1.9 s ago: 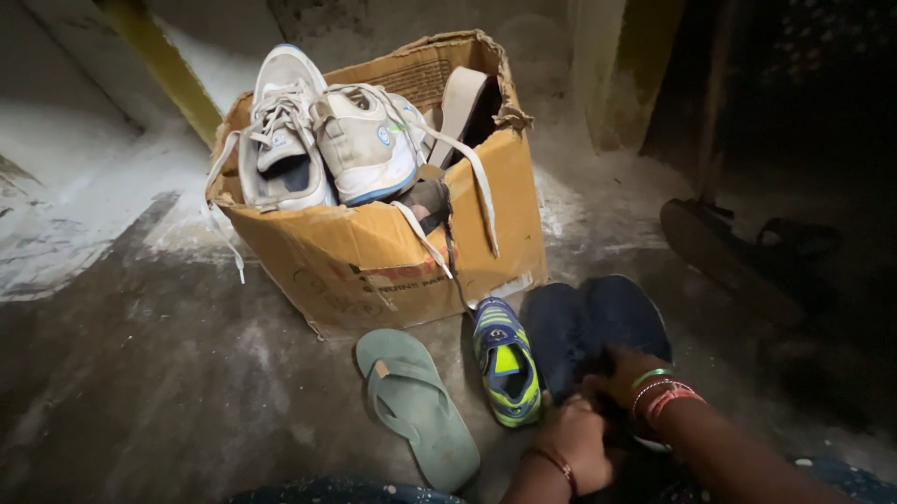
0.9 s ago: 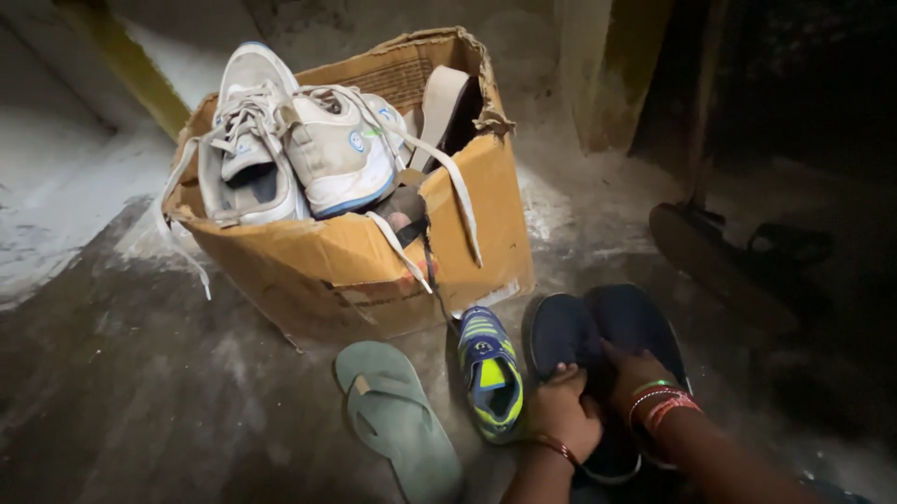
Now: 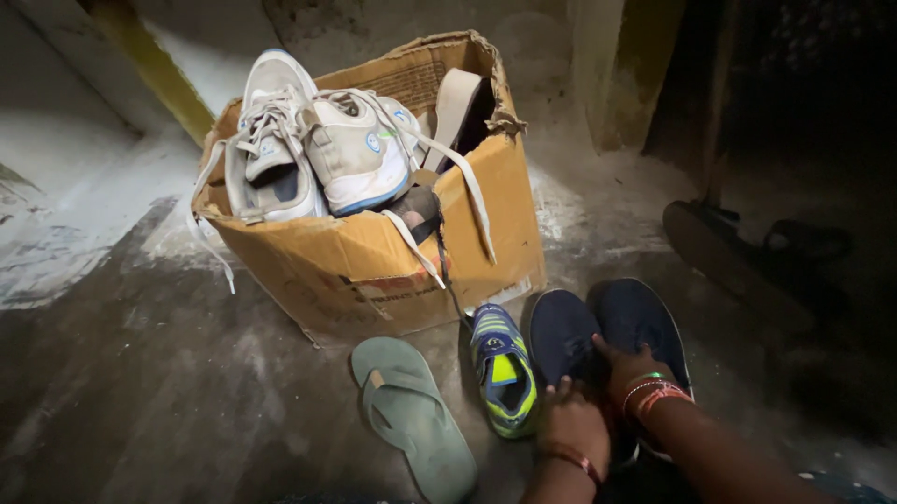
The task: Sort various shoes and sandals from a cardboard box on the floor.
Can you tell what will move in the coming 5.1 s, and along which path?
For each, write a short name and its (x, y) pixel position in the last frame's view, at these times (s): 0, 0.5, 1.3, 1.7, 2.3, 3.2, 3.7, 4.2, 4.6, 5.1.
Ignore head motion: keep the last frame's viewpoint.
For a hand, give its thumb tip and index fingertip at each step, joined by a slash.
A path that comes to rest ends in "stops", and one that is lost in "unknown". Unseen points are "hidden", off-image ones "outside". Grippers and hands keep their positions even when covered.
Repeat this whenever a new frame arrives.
navy blue sneaker: (572, 364) (580, 357) (581, 359) (580, 354) (583, 362) (584, 365) (584, 363) (584, 364) (585, 357) (577, 346)
navy blue sneaker: (642, 354) (657, 357) (658, 361) (658, 358) (657, 361) (658, 362) (660, 360) (660, 360) (663, 362) (646, 350)
left hand: (594, 406)/(583, 406) (627, 419)/(589, 360) (598, 360)/(599, 345) (586, 364)/(583, 355) (588, 388)/(595, 328) (590, 388)/(599, 323) (594, 365)/(593, 346) (594, 361)/(587, 336) (609, 382)/(610, 379) (618, 393)/(585, 352)
right hand: (609, 392)/(594, 336) (616, 383)/(609, 328) (605, 390)/(597, 340) (612, 398)/(607, 336) (609, 411)/(606, 340) (609, 382)/(607, 343) (611, 393)/(607, 339) (612, 396)/(608, 341) (610, 382)/(607, 337) (648, 370)/(647, 364)

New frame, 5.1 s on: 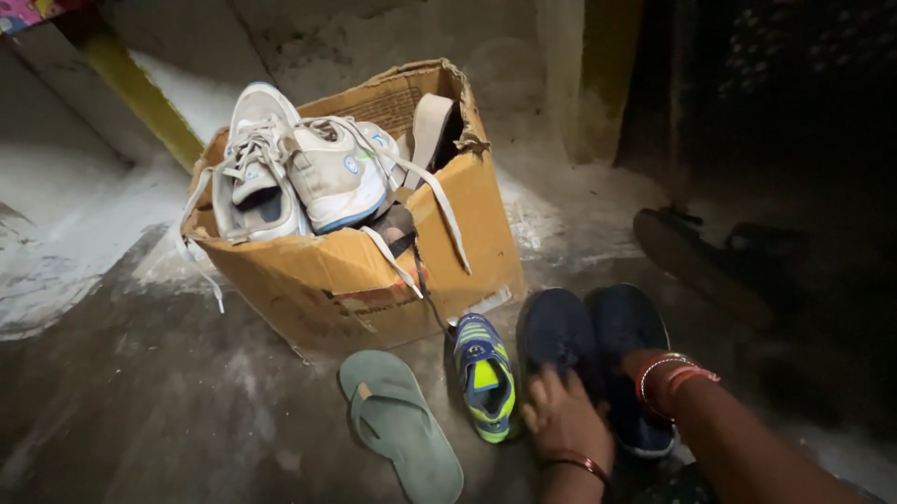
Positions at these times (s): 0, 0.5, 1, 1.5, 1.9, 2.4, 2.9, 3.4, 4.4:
navy blue sneaker: (561, 361) (563, 364) (541, 374) (565, 378) (551, 381) (565, 386) (579, 400) (578, 377) (549, 360)
navy blue sneaker: (631, 361) (627, 352) (606, 361) (634, 390) (624, 388) (636, 390) (650, 390) (648, 368) (645, 366)
left hand: (602, 405)/(569, 367) (626, 440)/(621, 386) (582, 372)/(584, 373) (630, 396)/(621, 387) (596, 440)/(597, 406) (597, 446)/(588, 430) (601, 436)/(547, 408) (590, 375)/(587, 369) (566, 382)/(533, 340)
right hand: (634, 381)/(633, 375) (643, 378)/(641, 369) (609, 348)/(625, 359) (613, 355)/(621, 366) (617, 417)/(622, 393) (631, 462)/(639, 435) (673, 428)/(673, 426) (652, 372)/(643, 387) (648, 360)/(647, 346)

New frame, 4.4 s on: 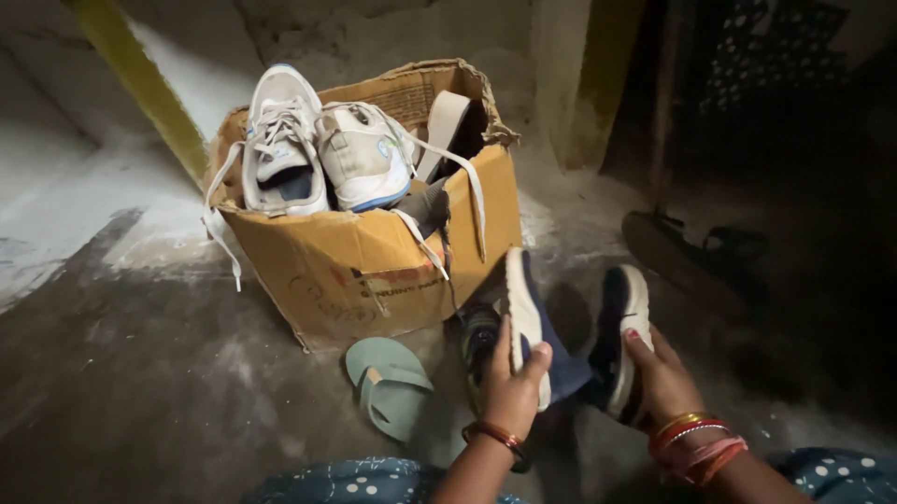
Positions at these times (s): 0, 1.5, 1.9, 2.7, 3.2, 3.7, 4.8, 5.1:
navy blue sneaker: (537, 333) (535, 341) (535, 329) (546, 342) (570, 354) (537, 343) (549, 356) (544, 356)
navy blue sneaker: (619, 340) (605, 330) (613, 347) (606, 360) (605, 363) (599, 353) (594, 370) (589, 367)
left hand: (553, 352)/(521, 317) (490, 340)/(504, 319) (485, 340)/(501, 316) (524, 371)/(506, 337) (528, 379)/(520, 346) (518, 370)/(503, 339) (575, 381)/(536, 363) (572, 377)/(540, 366)
right hand: (624, 334)/(620, 324) (606, 376)/(639, 307) (618, 392)/(645, 321) (607, 399)/(646, 306) (601, 394)/(657, 310) (605, 402)/(661, 327) (610, 355)/(597, 368) (592, 364)/(570, 375)

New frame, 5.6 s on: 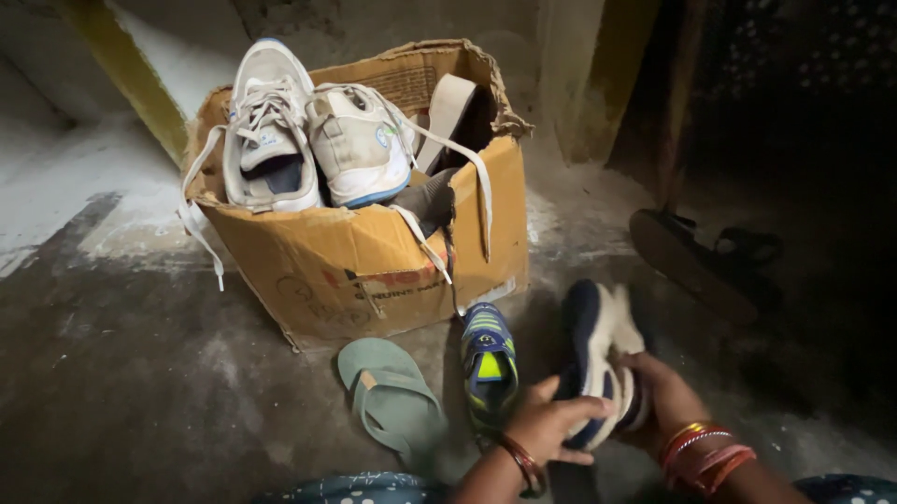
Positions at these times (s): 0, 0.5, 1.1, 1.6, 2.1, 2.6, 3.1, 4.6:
navy blue sneaker: (589, 360) (586, 358) (566, 359) (559, 357) (573, 362) (575, 360) (565, 363) (562, 359)
navy blue sneaker: (626, 357) (625, 359) (607, 366) (603, 365) (613, 362) (616, 359) (608, 366) (605, 362)
left hand: (601, 400)/(594, 383) (600, 398)/(598, 390) (579, 392)/(583, 383) (574, 389)/(575, 389) (584, 398)/(587, 389) (585, 392)/(587, 387) stops
right hand: (621, 355)/(599, 372) (622, 362)/(608, 374) (611, 366)/(604, 368) (590, 390)/(584, 362) (587, 394)/(601, 352) (612, 366)/(603, 366) (599, 448)/(595, 367) (605, 364)/(592, 373)

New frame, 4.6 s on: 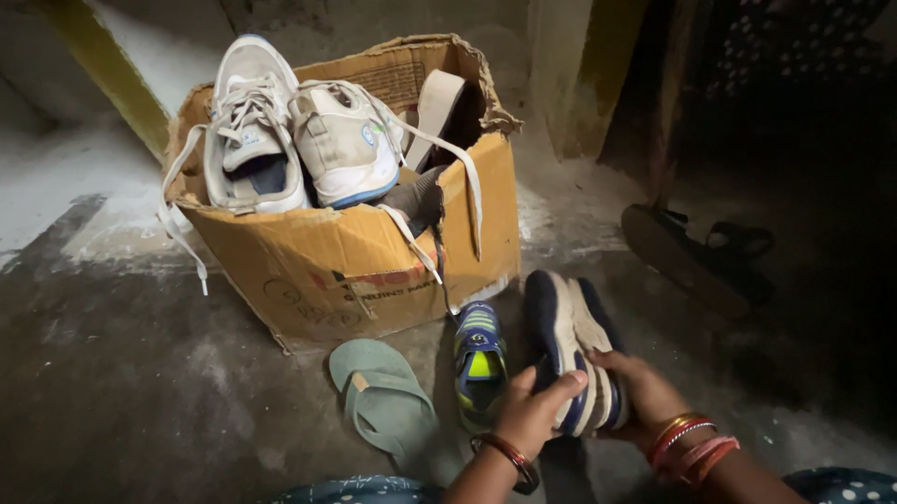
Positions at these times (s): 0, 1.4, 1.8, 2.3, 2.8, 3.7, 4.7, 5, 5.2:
navy blue sneaker: (556, 347) (563, 340) (553, 339) (580, 343) (590, 342) (582, 341) (617, 362) (564, 346) (585, 348)
navy blue sneaker: (598, 350) (633, 351) (629, 347) (634, 355) (635, 352) (638, 352) (654, 346) (641, 339) (643, 352)
left hand: (575, 376)/(576, 373) (582, 407)/(549, 362) (579, 401)/(548, 364) (587, 409)/(566, 373) (596, 416)/(570, 371) (593, 417)/(566, 371) (601, 446)/(581, 386) (580, 412)/(557, 374) (584, 408)/(561, 370)
right hand: (598, 352)/(586, 362) (673, 325)/(655, 351) (681, 325)/(662, 347) (682, 324)/(660, 348) (687, 325)/(665, 347) (689, 326)/(667, 347) (701, 325)/(671, 328) (692, 316)/(659, 331) (681, 323)/(654, 340)

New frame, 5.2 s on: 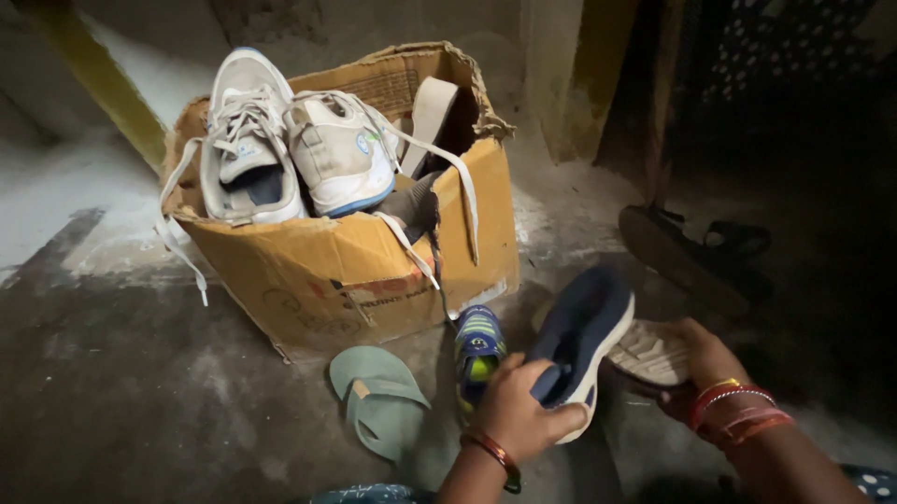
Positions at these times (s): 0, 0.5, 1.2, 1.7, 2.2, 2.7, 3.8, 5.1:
navy blue sneaker: (579, 347) (539, 344) (599, 354) (575, 349) (559, 351) (547, 356) (560, 365) (566, 358)
navy blue sneaker: (638, 350) (629, 349) (646, 354) (637, 351) (607, 357) (594, 368) (606, 370) (606, 362)
left hand: (579, 407)/(556, 371) (566, 384)/(541, 364) (601, 430)/(570, 383) (591, 410)/(559, 373) (577, 380)/(570, 381) (576, 384)/(563, 378) (595, 393)/(587, 392) (592, 391)/(588, 389)
right hand: (674, 320)/(648, 338) (678, 320)/(660, 333) (686, 327)/(675, 342) (688, 322)/(672, 323) (620, 354)/(600, 368) (603, 354)/(594, 372) (613, 359)/(613, 388) (611, 364)/(599, 362)

